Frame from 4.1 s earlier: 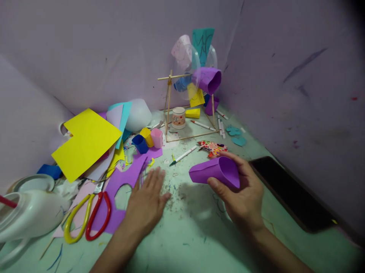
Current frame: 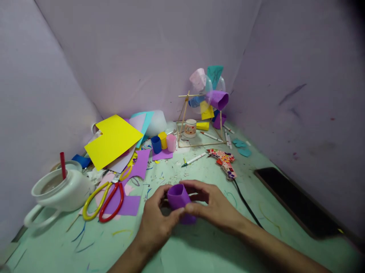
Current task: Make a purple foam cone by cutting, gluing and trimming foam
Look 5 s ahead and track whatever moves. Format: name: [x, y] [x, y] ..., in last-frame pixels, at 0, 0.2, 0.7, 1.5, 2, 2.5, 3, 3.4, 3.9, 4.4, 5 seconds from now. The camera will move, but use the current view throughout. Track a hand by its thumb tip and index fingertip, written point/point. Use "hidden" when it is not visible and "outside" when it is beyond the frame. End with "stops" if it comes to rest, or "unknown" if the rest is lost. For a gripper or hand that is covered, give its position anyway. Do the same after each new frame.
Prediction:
purple foam cone: [181, 203] [186, 204] [189, 210] [183, 209] [190, 200] [187, 208] [212, 252] [190, 208] [187, 204] [191, 196] [194, 192]
large red and yellow scissors: [108, 193] [108, 193] [108, 193] [108, 193] [108, 193] [108, 193] [108, 193] [108, 193] [108, 193] [112, 194] [100, 198]
left hand: [185, 208]/[178, 190] [185, 207]/[185, 194] [183, 206]/[192, 203] [173, 203]/[179, 208] [183, 203]/[186, 212] [178, 203]/[178, 212] [192, 223]/[196, 215] [175, 199]/[174, 209] [177, 197]/[176, 209] [117, 189]/[115, 179] [99, 199]/[92, 190]
right hand: [185, 205]/[180, 184] [182, 211]/[178, 194] [185, 205]/[183, 202] [183, 217]/[179, 205] [190, 194]/[193, 197] [187, 195]/[186, 198] [193, 223]/[190, 224] [194, 201]/[184, 195] [186, 199]/[184, 201] [191, 188]/[190, 190] [195, 184]/[192, 186]

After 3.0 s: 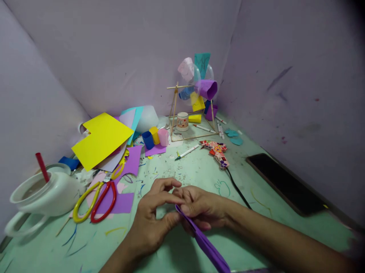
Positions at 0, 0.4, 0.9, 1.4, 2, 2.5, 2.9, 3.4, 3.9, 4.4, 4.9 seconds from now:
purple foam cone: [202, 240] [181, 200] [179, 196] [183, 188] [186, 184] [188, 182] [193, 174] [190, 178] stops
large red and yellow scissors: [100, 193] [100, 193] [100, 193] [104, 194] [92, 200] [104, 203] [155, 189] [158, 193] stops
left hand: [183, 214]/[187, 205] [166, 192]/[164, 202] [169, 191]/[168, 202] [106, 188]/[105, 178] [89, 201]/[81, 192] [121, 202]/[121, 192] [152, 192]/[161, 172] [155, 198]/[164, 176] [153, 197]/[161, 176] [151, 195]/[159, 177] [147, 194]/[157, 176]
right hand: [182, 214]/[181, 216] [184, 192]/[175, 187] [177, 191]/[176, 194] [182, 180]/[182, 182] [186, 176]/[184, 179] [186, 173]/[187, 175] [192, 166]/[191, 169] [189, 173]/[190, 175] [189, 174]/[188, 175] stops

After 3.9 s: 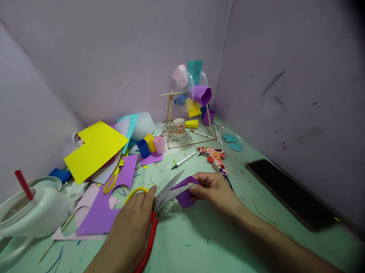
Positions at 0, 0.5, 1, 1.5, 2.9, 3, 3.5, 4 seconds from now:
right hand: [185, 188]/[184, 188] [185, 188]/[185, 188] [184, 190]/[184, 190] [186, 185]/[185, 187] [186, 189]/[184, 189] [186, 189]/[184, 189] [185, 190]/[185, 190] [180, 194]/[179, 193]

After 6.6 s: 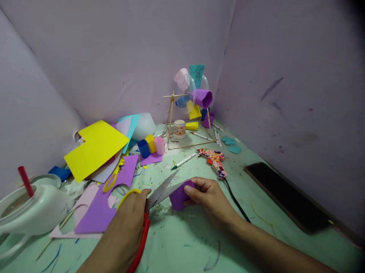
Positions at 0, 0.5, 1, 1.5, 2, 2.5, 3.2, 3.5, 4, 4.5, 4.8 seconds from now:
purple foam cone: [181, 196] [183, 192] [183, 194] [183, 195] [182, 198] [179, 199] [180, 198] [180, 198] [182, 193] [179, 203] [176, 209]
large red and yellow scissors: hidden hidden [149, 208] [149, 210] [151, 208] [152, 209] [153, 211] [152, 211] [149, 213] [101, 210] [95, 211]
right hand: [182, 188]/[181, 190] [183, 187]/[181, 189] [182, 190]/[181, 190] [181, 190]/[182, 191] [181, 197]/[176, 194] [180, 198]/[177, 195] [181, 198]/[175, 197] [181, 197]/[176, 196] [183, 186]/[179, 187] [180, 182]/[180, 193] [179, 187]/[176, 197]

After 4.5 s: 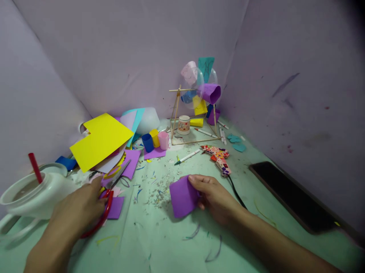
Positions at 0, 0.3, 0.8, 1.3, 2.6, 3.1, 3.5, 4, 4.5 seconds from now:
purple foam cone: [184, 196] [181, 202] [170, 193] [181, 188] [180, 203] [178, 203] [183, 197] [181, 201] [188, 204]
left hand: [111, 185]/[107, 179] [176, 220]/[179, 184] [161, 184]/[174, 186] [173, 197]/[165, 178] [162, 212]/[177, 197] [167, 218]/[173, 218] [183, 216]/[184, 179] [178, 214]/[175, 178] [167, 205]/[169, 181]
right hand: [185, 176]/[185, 187] [183, 182]/[180, 191] [174, 229]/[177, 168] [178, 206]/[173, 176] [183, 222]/[173, 193] [181, 220]/[174, 201] [180, 216]/[176, 200] [180, 209]/[181, 204] [182, 208]/[173, 182]

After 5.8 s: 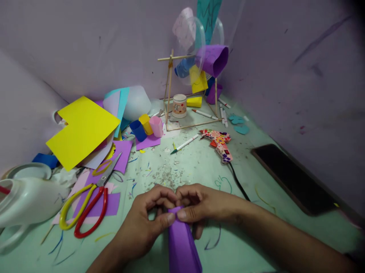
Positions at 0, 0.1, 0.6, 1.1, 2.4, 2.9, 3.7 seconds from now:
purple foam cone: [183, 242] [185, 246] [185, 234] [179, 215] [175, 201] [173, 224] [175, 203]
left hand: [181, 214]/[175, 203] [182, 217]/[176, 205] [176, 221]/[180, 204] [175, 205]/[168, 220] [154, 219]/[172, 210] [153, 220]/[172, 222] [167, 200]/[162, 214]
right hand: [177, 221]/[179, 213] [177, 224]/[181, 224] [178, 222]/[183, 213] [176, 206]/[174, 183] [190, 215]/[170, 213] [183, 250]/[166, 207] [176, 198]/[176, 197]

